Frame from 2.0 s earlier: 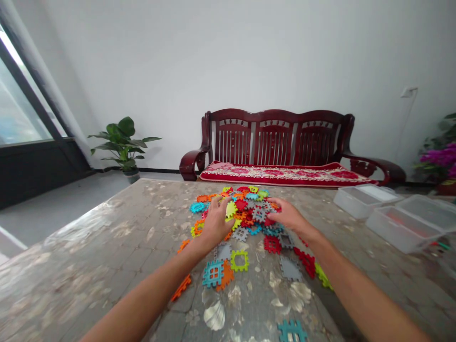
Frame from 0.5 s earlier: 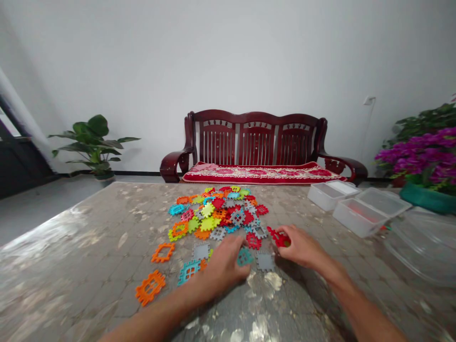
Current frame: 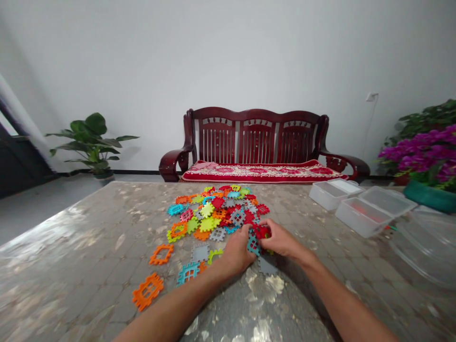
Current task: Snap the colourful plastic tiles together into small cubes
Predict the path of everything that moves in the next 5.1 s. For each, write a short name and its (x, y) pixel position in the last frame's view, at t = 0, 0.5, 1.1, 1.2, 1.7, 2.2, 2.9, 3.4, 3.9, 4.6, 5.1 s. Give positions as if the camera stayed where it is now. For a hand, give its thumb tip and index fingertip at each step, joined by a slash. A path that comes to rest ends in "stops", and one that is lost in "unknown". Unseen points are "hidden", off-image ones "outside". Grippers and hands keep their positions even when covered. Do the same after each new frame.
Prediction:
bunch of red and green tiles: (263, 232) (264, 233) (231, 207) (231, 207) hidden hidden hidden hidden hidden hidden hidden
light blue window tile: (188, 274) (188, 274) (188, 274) (188, 274) (192, 275) (163, 257) (176, 254) (191, 242) (205, 219) (210, 220) (210, 220)
solid grey tile: (267, 266) (267, 266) (267, 266) (267, 266) (258, 259) (200, 258) (198, 258) (223, 233) (218, 253) hidden hidden
solid orange tile: (202, 268) (202, 268) (202, 268) (202, 268) (202, 268) (189, 270) (184, 267) (212, 236) (208, 258) hidden hidden
lime green frame tile: (215, 256) (215, 256) (215, 256) (215, 256) (215, 256) (215, 256) (215, 256) (215, 256) (206, 268) (238, 190) hidden
orange frame tile: (162, 255) (162, 255) (162, 255) (162, 255) (162, 255) (166, 251) (172, 245) (193, 244) (211, 223) hidden hidden
left hand: (250, 256)/(253, 229) (257, 247)/(256, 219) (226, 216)/(231, 198) (218, 232)/(223, 216) (192, 285)/(202, 267) (164, 266)/(170, 244) (179, 266)/(181, 246) (198, 251)/(195, 237) (206, 220)/(208, 209) (149, 299)/(168, 272) (188, 212)/(190, 207)
right hand: (261, 244)/(257, 227) (257, 238)/(255, 227) (247, 208)/(244, 194) (256, 219)/(251, 205) (264, 269)/(254, 255) (204, 283)/(191, 246) (199, 276)/(198, 255) (220, 251)/(219, 238) (222, 267)/(218, 254) (242, 194)/(244, 187) (261, 200)/(255, 204)

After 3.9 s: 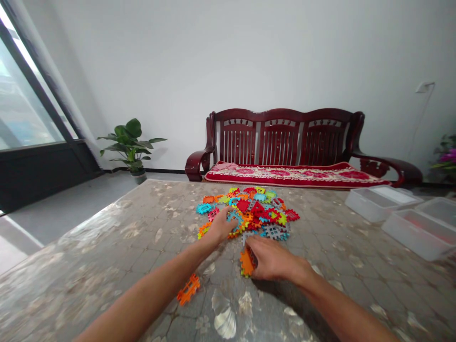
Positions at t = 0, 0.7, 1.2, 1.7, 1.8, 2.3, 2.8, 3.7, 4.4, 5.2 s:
pile of colourful plastic tiles: (248, 212) (248, 212) (248, 214) (248, 216) (248, 216) (244, 223) (250, 224) (243, 230) (244, 233) (248, 234)
lime green frame tile: (244, 272) (271, 193) hidden hidden hidden hidden hidden hidden hidden hidden
left hand: (236, 221)/(237, 210) (186, 292)/(201, 269) (221, 212)/(220, 207) (249, 193)/(248, 191) (250, 192)/(248, 191) (251, 192)/(248, 196) (272, 195)/(273, 194) (225, 194)/(226, 193) (202, 202)/(204, 200) (232, 191)/(232, 191)
right hand: (254, 271)/(249, 258) (272, 197)/(272, 189) (293, 205)/(283, 208) (290, 212)/(286, 205) (287, 213)/(282, 207) (294, 209)/(286, 216) (291, 211)/(284, 206) (296, 207)/(289, 203) (287, 199)/(281, 199) (286, 198)/(281, 199)

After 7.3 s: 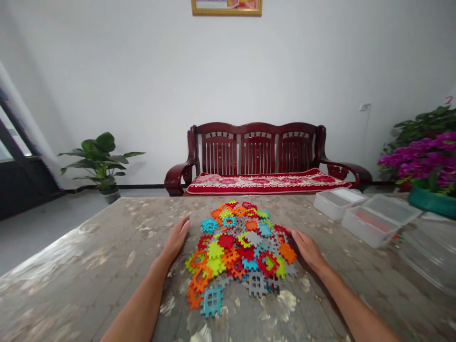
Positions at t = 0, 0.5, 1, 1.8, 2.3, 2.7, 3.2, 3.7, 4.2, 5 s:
left hand: (189, 222)/(192, 216) (197, 231)/(199, 228) stops

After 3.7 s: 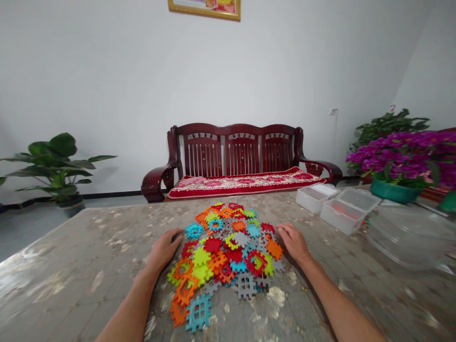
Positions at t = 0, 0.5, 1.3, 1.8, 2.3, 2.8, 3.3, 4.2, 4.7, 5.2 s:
right hand: (280, 229)/(274, 229) (280, 228)/(274, 229) (277, 229)/(272, 231) (277, 230)/(272, 232) (277, 228)/(272, 230) (275, 227)/(269, 226) (268, 231)/(263, 226) stops

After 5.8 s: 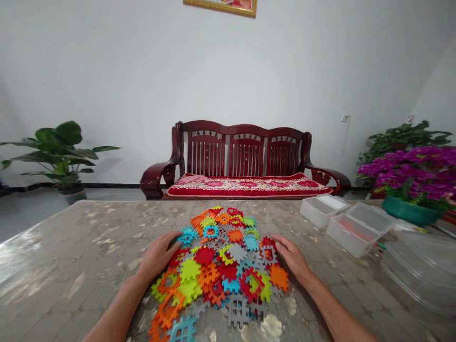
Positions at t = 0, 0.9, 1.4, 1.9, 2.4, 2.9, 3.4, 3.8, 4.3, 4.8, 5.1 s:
grey frame tile: (268, 254) (270, 246) (283, 234) (280, 231) (278, 224) (280, 220) stops
left hand: (181, 242)/(184, 236) (177, 240)/(181, 237) (175, 240)/(180, 237) (176, 240)/(180, 237) (178, 239)/(182, 237) (180, 236)/(182, 230) (194, 231)/(198, 226) (199, 231)/(202, 227) (182, 220)/(186, 219) (188, 226)/(191, 226) (187, 227)/(191, 226)
right hand: (276, 243)/(271, 237) (276, 243)/(275, 245) (297, 233)/(293, 227) (282, 234)/(281, 227) (279, 227)/(279, 221) (280, 223)/(280, 217) (274, 224)/(270, 219) (272, 229)/(265, 222) (268, 226)/(262, 223) (239, 227)/(230, 224) (245, 218)/(239, 213)

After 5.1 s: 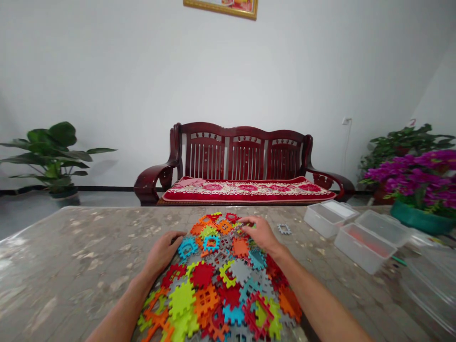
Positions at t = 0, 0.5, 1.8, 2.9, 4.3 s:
grey window tile: (239, 227) (266, 228) (268, 231) (269, 226) (269, 225)
right hand: (246, 227)/(239, 222) (281, 235)/(272, 227) (267, 234)/(271, 223) (273, 232)/(269, 226) (287, 236)/(288, 232)

